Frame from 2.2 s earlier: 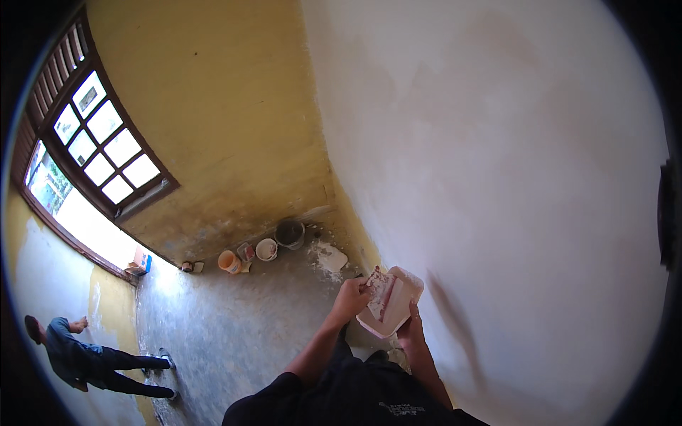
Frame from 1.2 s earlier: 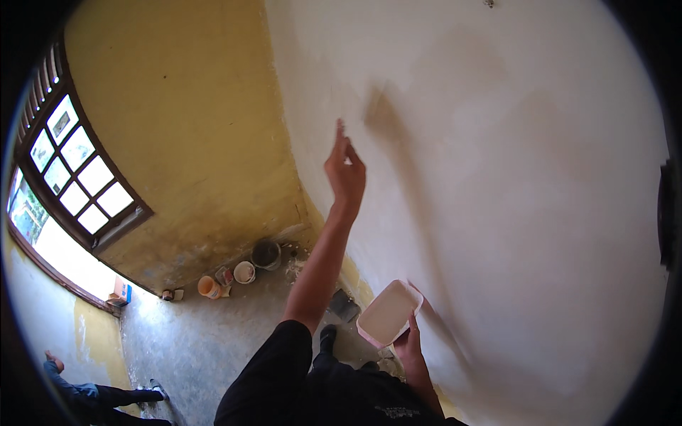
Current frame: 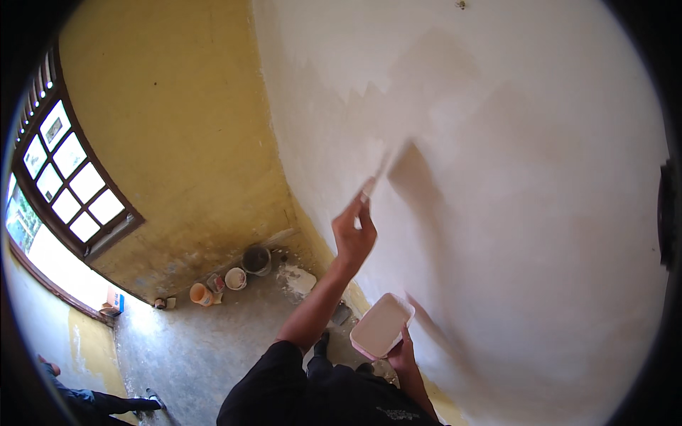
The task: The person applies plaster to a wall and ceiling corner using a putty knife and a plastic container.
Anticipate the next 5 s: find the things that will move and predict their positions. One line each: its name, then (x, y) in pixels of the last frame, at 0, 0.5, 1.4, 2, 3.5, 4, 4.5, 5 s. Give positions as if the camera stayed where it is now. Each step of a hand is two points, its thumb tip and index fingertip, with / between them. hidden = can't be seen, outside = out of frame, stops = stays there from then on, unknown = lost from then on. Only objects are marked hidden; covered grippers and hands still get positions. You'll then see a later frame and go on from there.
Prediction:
wide putty knife: (376, 176) (361, 219) (398, 193) (338, 189) (332, 198) (382, 165) (345, 186) (327, 213)
pink plastic plaster container: (382, 326) (386, 329) (386, 330) (386, 331) (393, 337) stops
left hand: (366, 199)/(366, 179) (357, 234)/(360, 224) (379, 217)/(381, 206) (339, 207)/(341, 196) (337, 220)/(339, 211) (380, 197)/(378, 180) (361, 213)/(355, 197) (332, 220)/(332, 214)
right hand: (405, 324)/(394, 318) (407, 327)/(396, 321) (408, 330)/(397, 324) (411, 331)/(401, 325) (415, 337)/(404, 331) (418, 340)/(406, 332) (411, 335)/(399, 329) (416, 336)/(404, 330)

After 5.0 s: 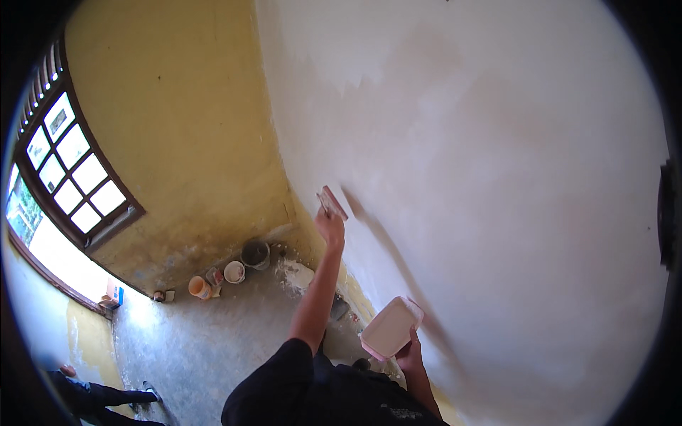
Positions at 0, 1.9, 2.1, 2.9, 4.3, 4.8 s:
wide putty knife: (331, 203) (412, 203) (388, 283) (358, 278) (327, 188) (362, 134)
pink plastic plaster container: (391, 328) (383, 328) (381, 322) (367, 297) (368, 300) (371, 304)
left hand: (336, 210)/(336, 205) (390, 232)/(394, 218) (373, 284)/(375, 282) (349, 274)/(352, 274) (326, 199)/(328, 200) (361, 164)/(362, 144)
right hand: (414, 329)/(403, 322) (405, 328)/(394, 322) (402, 320)/(394, 313) (388, 297)/(377, 290) (390, 304)/(381, 297) (392, 306)/(382, 299)

